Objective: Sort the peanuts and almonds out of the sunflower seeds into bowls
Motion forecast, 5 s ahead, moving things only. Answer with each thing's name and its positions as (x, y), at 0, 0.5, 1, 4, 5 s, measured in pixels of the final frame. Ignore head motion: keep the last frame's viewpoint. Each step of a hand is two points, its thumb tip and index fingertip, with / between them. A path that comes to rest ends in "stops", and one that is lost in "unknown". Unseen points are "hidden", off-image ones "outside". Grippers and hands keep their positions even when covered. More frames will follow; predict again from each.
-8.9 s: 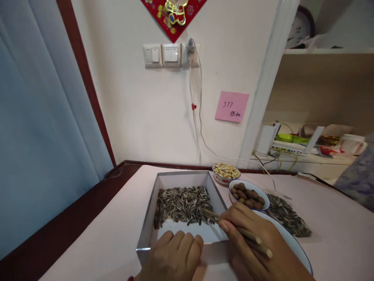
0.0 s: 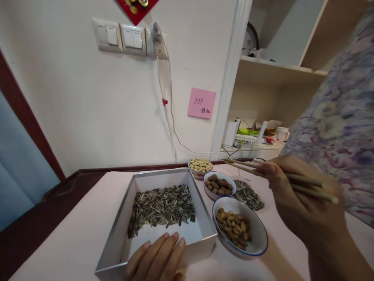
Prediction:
pair of wooden chopsticks: (275, 176) (249, 188) (203, 203) (203, 204) (212, 201)
right hand: (263, 166)/(256, 174) (238, 174)/(230, 185) (195, 195)/(200, 210) (195, 193)/(201, 209) (206, 189)/(213, 209)

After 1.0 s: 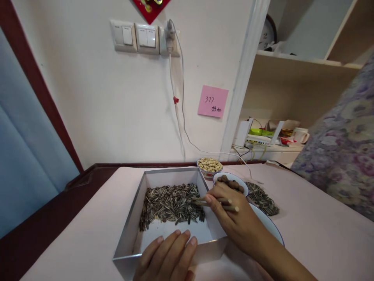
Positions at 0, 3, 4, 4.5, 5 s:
pair of wooden chopsticks: (214, 203) (214, 203) (225, 201) (290, 177) (242, 186)
right hand: (207, 194)/(211, 209) (207, 192)/(212, 209) (219, 188)/(226, 209) (277, 165)/(273, 173) (248, 180)/(237, 183)

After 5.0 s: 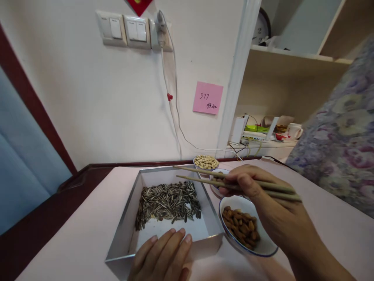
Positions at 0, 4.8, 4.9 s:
pair of wooden chopsticks: (234, 183) (207, 204) (205, 206)
right hand: (240, 176)/(229, 180) (206, 192)/(213, 214) (203, 193)/(210, 214)

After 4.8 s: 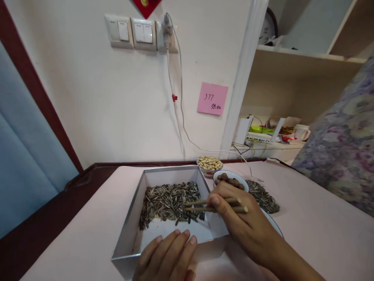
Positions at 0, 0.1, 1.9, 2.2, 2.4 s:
pair of wooden chopsticks: (214, 206) (212, 208) (231, 194) (218, 198) (214, 200)
right hand: (213, 194)/(219, 216) (209, 195)/(216, 216) (235, 183)/(230, 198) (215, 189)/(220, 206) (208, 189)/(214, 206)

